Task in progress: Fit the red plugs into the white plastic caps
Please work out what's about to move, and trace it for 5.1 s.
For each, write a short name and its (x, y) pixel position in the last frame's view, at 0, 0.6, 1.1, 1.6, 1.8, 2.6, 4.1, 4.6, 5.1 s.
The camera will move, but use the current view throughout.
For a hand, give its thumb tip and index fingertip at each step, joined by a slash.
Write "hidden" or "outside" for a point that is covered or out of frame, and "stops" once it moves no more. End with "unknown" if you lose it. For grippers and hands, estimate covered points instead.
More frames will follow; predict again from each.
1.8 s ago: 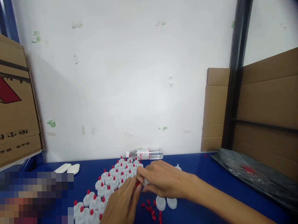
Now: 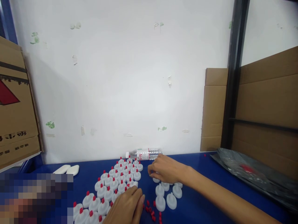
white plastic cap: (139, 167) (139, 167) (139, 167) (139, 167) (139, 167) (139, 167) (151, 175) stops
left hand: (141, 196)/(143, 207) (142, 195)/(146, 204) (145, 195)/(144, 209) (146, 191)/(146, 207) (149, 201)/(150, 208) (145, 204)/(153, 203) (138, 191)/(142, 195) outside (137, 211)/(138, 221)
right hand: (152, 176)/(152, 176) (152, 176)/(152, 177) (152, 177)/(152, 177) (151, 175)/(147, 174) (147, 174)/(142, 170) (142, 179)/(136, 164) (148, 179)/(152, 174) stops

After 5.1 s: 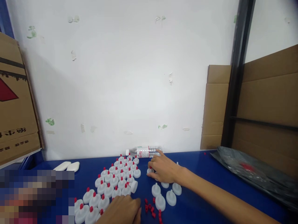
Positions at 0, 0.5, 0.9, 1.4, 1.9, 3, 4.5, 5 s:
white plastic cap: (150, 172) (146, 169) (139, 176) (138, 176) (157, 145) hidden hidden hidden
white plastic cap: (134, 186) (134, 186) (134, 186) (134, 186) hidden (134, 186) (136, 177) (138, 183)
small red plug: hidden (143, 167) (133, 178) hidden hidden hidden hidden hidden
left hand: (137, 207)/(137, 217) (136, 195)/(139, 203) (133, 180)/(134, 180) (136, 176)/(131, 194) (141, 182)/(137, 199) (129, 185)/(137, 184) (127, 178)/(131, 181) (140, 189)/(142, 176)
right hand: (148, 176)/(151, 171) (145, 174)/(145, 169) (139, 182)/(137, 172) (137, 185)/(135, 175) (155, 146)/(152, 145) (143, 171)/(145, 170) (138, 184)/(140, 175) (139, 179)/(145, 180)

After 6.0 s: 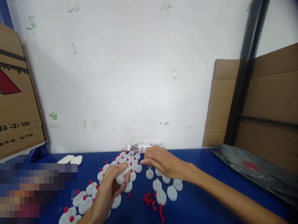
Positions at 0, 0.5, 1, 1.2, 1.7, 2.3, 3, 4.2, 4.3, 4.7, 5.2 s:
white plastic cap: (122, 177) (126, 171) (137, 170) (141, 165) (154, 166) hidden hidden hidden hidden hidden hidden
white plastic cap: (138, 168) (138, 168) (138, 168) (138, 168) (138, 168) (138, 168) (138, 168) (139, 165) (140, 162) (140, 165) (140, 171)
small red plug: hidden hidden hidden hidden (139, 163) (139, 163) (139, 163) (138, 160) (138, 157) (134, 162) hidden
left hand: (128, 163)/(126, 183) (130, 163)/(133, 169) (140, 171)/(133, 158) (137, 169)/(134, 161) (129, 187)/(129, 196) (126, 200)/(131, 200) (127, 192)/(131, 187) (133, 176)/(136, 177) (131, 172)/(135, 171) (131, 170)/(132, 165) (133, 172)/(136, 175)
right hand: (143, 163)/(147, 170) (143, 192)/(143, 187) (141, 170)/(138, 169) (144, 159)/(142, 162) (149, 160)/(154, 166) (143, 192)/(143, 194) (146, 175)/(148, 179) (140, 174)/(134, 165) (140, 173)/(134, 163) (141, 171)/(136, 170) (143, 177)/(136, 172)

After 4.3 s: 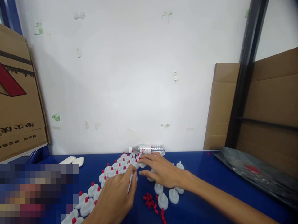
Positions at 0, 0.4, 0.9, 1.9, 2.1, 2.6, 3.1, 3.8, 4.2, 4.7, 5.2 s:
white plastic cap: (142, 164) (142, 167) (142, 173) (148, 167) (149, 166) (147, 167) stops
white plastic cap: hidden hidden hidden hidden hidden hidden (143, 173) (155, 151) (155, 157) (154, 163) (154, 163)
small red plug: (140, 159) (136, 164) hidden hidden hidden hidden hidden hidden hidden hidden hidden
left hand: (133, 174)/(137, 173) (133, 172)/(134, 167) (135, 174)/(138, 177) (137, 191)/(147, 194) (137, 191)/(147, 190) (129, 178)/(131, 185) (138, 173)/(140, 172) (144, 182)/(141, 196) (137, 188)/(144, 190) (142, 192)/(145, 197) (129, 176)/(134, 173)
right hand: (142, 175)/(136, 165) (144, 173)/(138, 172) (145, 179)/(138, 174) unknown

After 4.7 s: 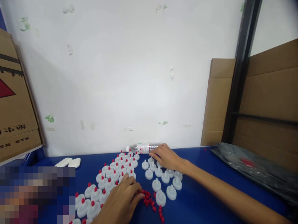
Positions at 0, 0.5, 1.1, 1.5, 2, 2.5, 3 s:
white plastic cap: (132, 175) (132, 175) (139, 173) (137, 171) (160, 148) (158, 156) hidden
left hand: (139, 191)/(142, 195) (126, 175)/(131, 172) (131, 171)/(134, 173) (136, 174)/(132, 188) (135, 184)/(141, 188) (132, 187)/(140, 191) (138, 192)/(143, 194)
right hand: (150, 154)/(155, 160) (147, 156)/(148, 161) (135, 187)/(133, 172) (141, 171)/(138, 168) (157, 150)/(157, 148) (155, 153)/(157, 153) (134, 158)/(139, 161)

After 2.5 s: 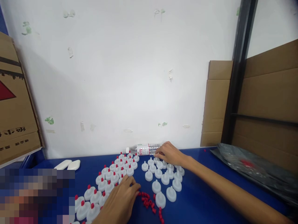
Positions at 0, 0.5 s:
left hand: (132, 189)/(140, 192) (137, 193)/(143, 196)
right hand: (155, 155)/(157, 155) (134, 159)/(139, 162)

